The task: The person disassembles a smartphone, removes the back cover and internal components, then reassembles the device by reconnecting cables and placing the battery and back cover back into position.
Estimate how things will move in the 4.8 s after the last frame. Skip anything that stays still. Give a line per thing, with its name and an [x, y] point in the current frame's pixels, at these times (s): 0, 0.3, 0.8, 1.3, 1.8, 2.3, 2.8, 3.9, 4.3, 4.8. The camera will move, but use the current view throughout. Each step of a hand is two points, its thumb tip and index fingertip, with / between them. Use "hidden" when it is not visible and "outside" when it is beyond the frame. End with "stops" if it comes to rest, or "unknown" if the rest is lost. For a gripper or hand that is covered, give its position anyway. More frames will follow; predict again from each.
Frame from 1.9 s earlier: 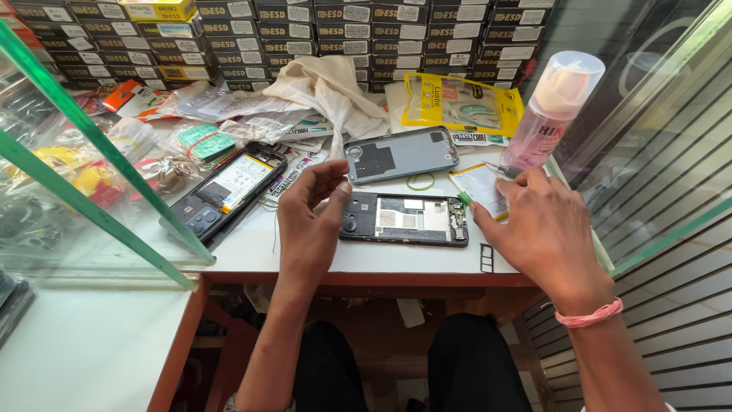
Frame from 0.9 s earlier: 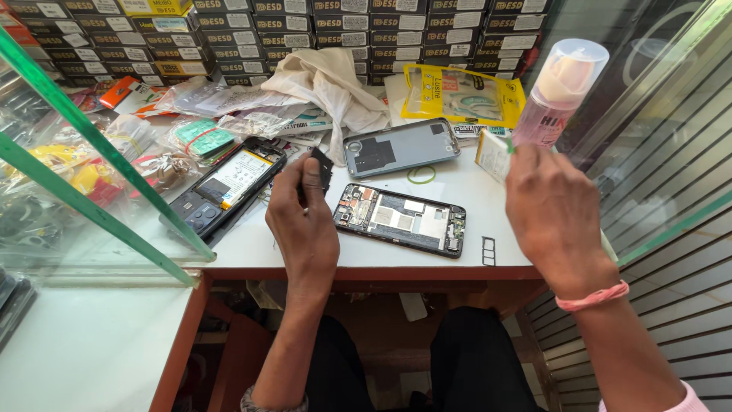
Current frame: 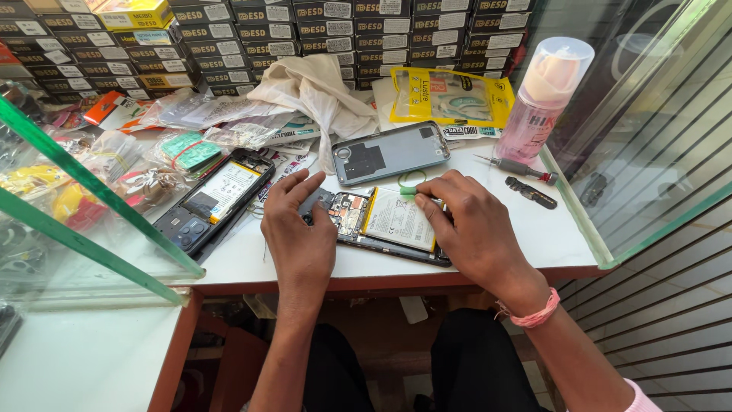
opened black smartphone chassis: [391, 225] [391, 225] [389, 226] [389, 225] [394, 220] [393, 211] [386, 194] [399, 192] [418, 210] [418, 223]
white battery with yellow edges and green tab: [401, 219] [401, 223] [397, 226] [401, 228] [412, 226] [406, 214] [404, 200] [408, 203] [425, 224] [422, 237]
black motherboard cover plate: [317, 203] [315, 203] hidden hidden hidden hidden hidden [291, 218] stops
left hand: [317, 205]/[321, 172] [323, 202]/[334, 181] [336, 202]/[352, 183] [339, 203]/[353, 187] [390, 211]/[346, 173] [403, 226]/[348, 170] [396, 212]/[329, 144] [374, 180]/[384, 176] [401, 200]/[406, 192] [401, 205]/[410, 195]
right hand: [420, 201]/[421, 193] [411, 212]/[414, 198] [389, 266]/[404, 202] [391, 261]/[410, 197] [394, 261]/[412, 193] [395, 246]/[403, 183] [397, 235]/[408, 158] [422, 185]/[418, 171] [439, 175]/[414, 180] [443, 187]/[414, 191]

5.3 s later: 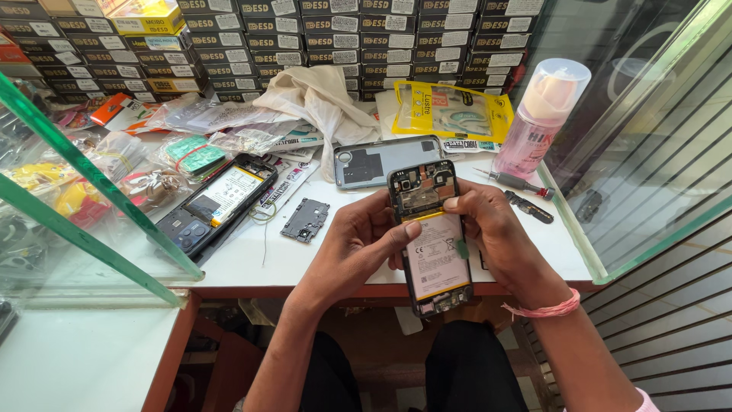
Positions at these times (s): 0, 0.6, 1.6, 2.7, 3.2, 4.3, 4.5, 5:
opened black smartphone chassis: [430, 238] [427, 239] [403, 208] [395, 205] [399, 204] [424, 245] [421, 245] [427, 266]
white battery with yellow edges and green tab: [435, 253] [432, 253] [410, 218] [402, 214] [406, 214] [425, 258] [422, 259] [429, 278]
black SIM card tray: [484, 261] [484, 261] [484, 261] [484, 261] [471, 219] hidden hidden hidden
left hand: [416, 228]/[421, 208] [411, 225]/[419, 211] [376, 196]/[388, 188] [377, 195]/[386, 186] [383, 197]/[389, 190] [412, 233]/[418, 224] [410, 234]/[415, 226] [393, 207]/[404, 216]
right hand: [455, 201]/[427, 205] [446, 201]/[418, 200] [436, 212]/[416, 215] [497, 188]/[478, 208] [492, 203]/[476, 203] [447, 208]/[438, 208] [456, 209]/[429, 203] [441, 217]/[431, 226]

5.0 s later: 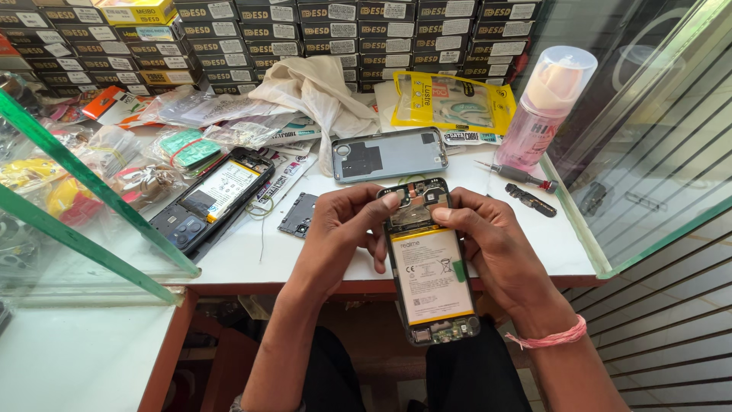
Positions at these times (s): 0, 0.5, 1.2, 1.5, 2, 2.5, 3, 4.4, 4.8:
opened black smartphone chassis: [429, 261] [423, 261] [411, 218] [402, 196] [403, 245] [410, 249] [407, 236] stops
white battery with yellow edges and green tab: [431, 274] [426, 275] [417, 230] [416, 211] [421, 248] [423, 247] [424, 235] stops
black motherboard cover plate: [299, 216] [299, 216] [299, 216] [299, 216] [299, 216] [299, 216] [324, 206] [381, 226] [358, 207]
left hand: [393, 200]/[405, 209] [386, 196]/[400, 210] [396, 201]/[395, 190] [390, 197]/[378, 172] [234, 195]/[263, 203] [258, 183]/[281, 197] [329, 211]/[311, 197] [356, 227]/[371, 210] [346, 213]/[335, 164]
right hand: [443, 210]/[433, 220] [439, 215]/[429, 224] [451, 200]/[425, 192] [390, 247]/[425, 174] [435, 290]/[409, 216] [432, 282]/[403, 217] [432, 261]/[414, 210] [407, 274]/[395, 239] [409, 274]/[404, 210]

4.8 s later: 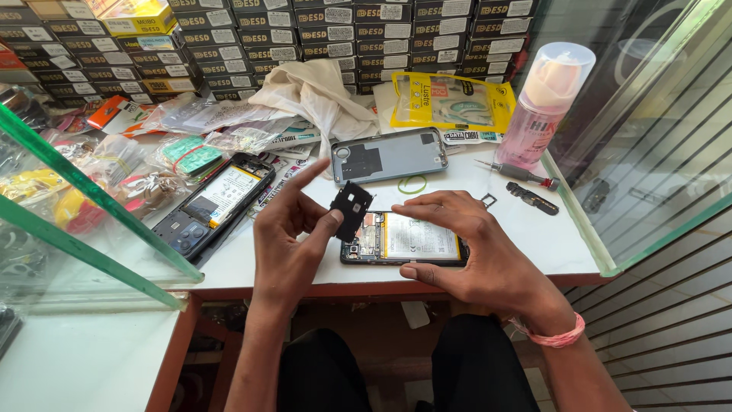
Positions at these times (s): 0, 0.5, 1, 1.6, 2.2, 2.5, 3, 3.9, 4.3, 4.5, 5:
black motherboard cover plate: [350, 211] [358, 231] [358, 238] stops
left hand: [340, 216]/[329, 168] [350, 221]/[347, 213] [362, 252]/[367, 222] [356, 258]/[371, 231] [360, 255]/[365, 222] [361, 254]/[365, 222] [361, 248]/[358, 223] [325, 228]/[335, 205] [340, 240]/[348, 213] [342, 239]/[357, 221] [364, 248]/[366, 229]
right hand: [404, 276]/[399, 212] [404, 280]/[396, 221] stops

